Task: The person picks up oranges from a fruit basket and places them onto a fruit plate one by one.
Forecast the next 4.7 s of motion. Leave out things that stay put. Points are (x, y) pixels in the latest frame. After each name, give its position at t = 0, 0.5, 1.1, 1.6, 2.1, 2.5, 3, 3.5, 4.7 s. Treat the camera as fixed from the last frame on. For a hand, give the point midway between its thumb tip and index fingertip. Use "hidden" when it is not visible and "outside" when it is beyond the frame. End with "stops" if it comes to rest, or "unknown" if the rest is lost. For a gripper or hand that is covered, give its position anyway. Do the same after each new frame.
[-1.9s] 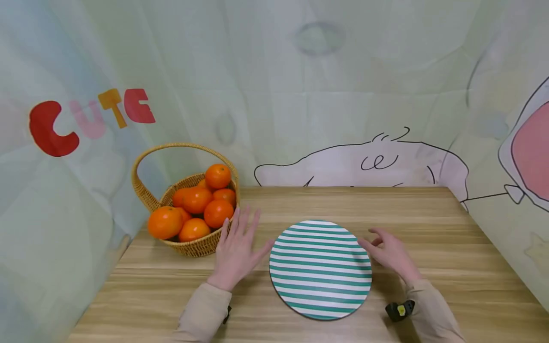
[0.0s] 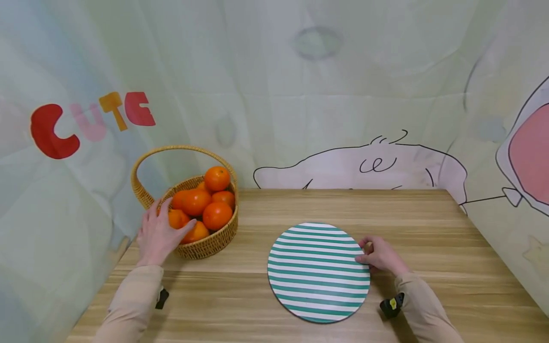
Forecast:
small light orange: (167, 223) (168, 220) (170, 216) (183, 210) (204, 209) (220, 211) (245, 219) (266, 228) (287, 237)
left hand: (176, 208) (169, 212) (169, 208) (180, 203) (202, 205) (217, 207) (241, 214) (260, 223) (281, 230)

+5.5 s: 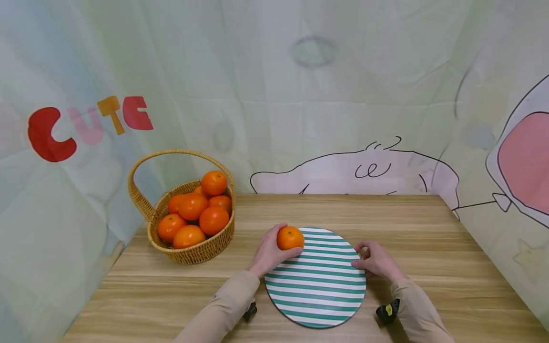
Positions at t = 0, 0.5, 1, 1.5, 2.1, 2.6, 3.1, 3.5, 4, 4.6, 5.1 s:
left hand: (284, 234) (287, 233) (288, 232) (284, 233) (262, 222) (227, 211) (214, 209) (215, 208) (216, 208) (215, 207) (211, 205)

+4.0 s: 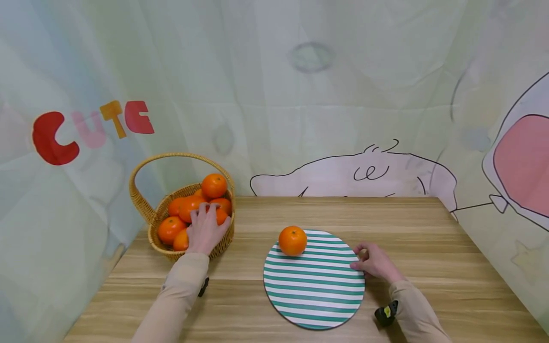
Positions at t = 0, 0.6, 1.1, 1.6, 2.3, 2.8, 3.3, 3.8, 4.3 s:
large dark orange: (214, 220) (213, 219) (212, 216) (218, 216) (244, 230) (261, 244) (266, 248) (272, 257) (274, 266)
left hand: (216, 210) (214, 209) (211, 207) (215, 208) (239, 221) (255, 229) (258, 233) (265, 244) (270, 256)

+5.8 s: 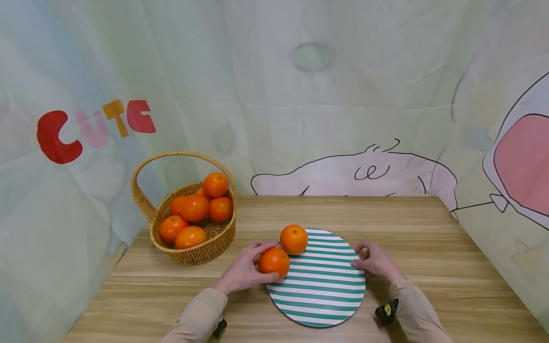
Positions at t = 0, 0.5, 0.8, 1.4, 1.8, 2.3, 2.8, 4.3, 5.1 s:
left hand: (268, 258) (268, 258) (267, 258) (267, 259) (267, 259) (268, 258) (252, 235) (196, 200) (195, 201)

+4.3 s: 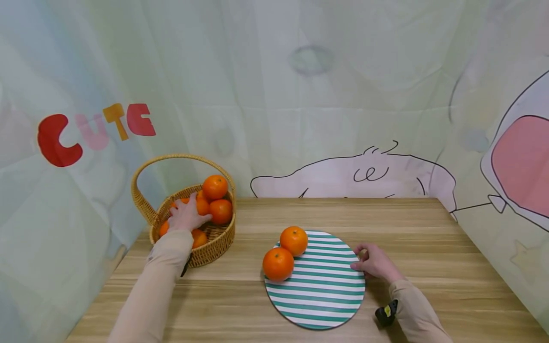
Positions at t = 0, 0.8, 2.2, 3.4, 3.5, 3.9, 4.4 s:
medium orange: (195, 210) (196, 210) (198, 213) (233, 221) (239, 223) (260, 227) (284, 235)
left hand: (196, 203) (194, 203) (195, 210) (233, 218) (239, 219) (258, 223) (279, 233)

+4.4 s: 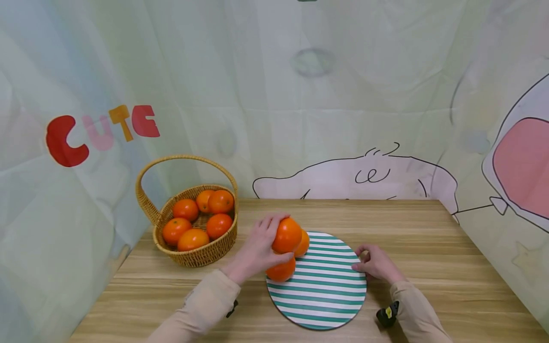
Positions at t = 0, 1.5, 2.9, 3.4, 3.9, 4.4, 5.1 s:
medium orange: (287, 235) (313, 268) stops
left hand: (281, 233) (311, 268) (310, 266) (310, 265) (311, 264) (296, 244) (218, 207)

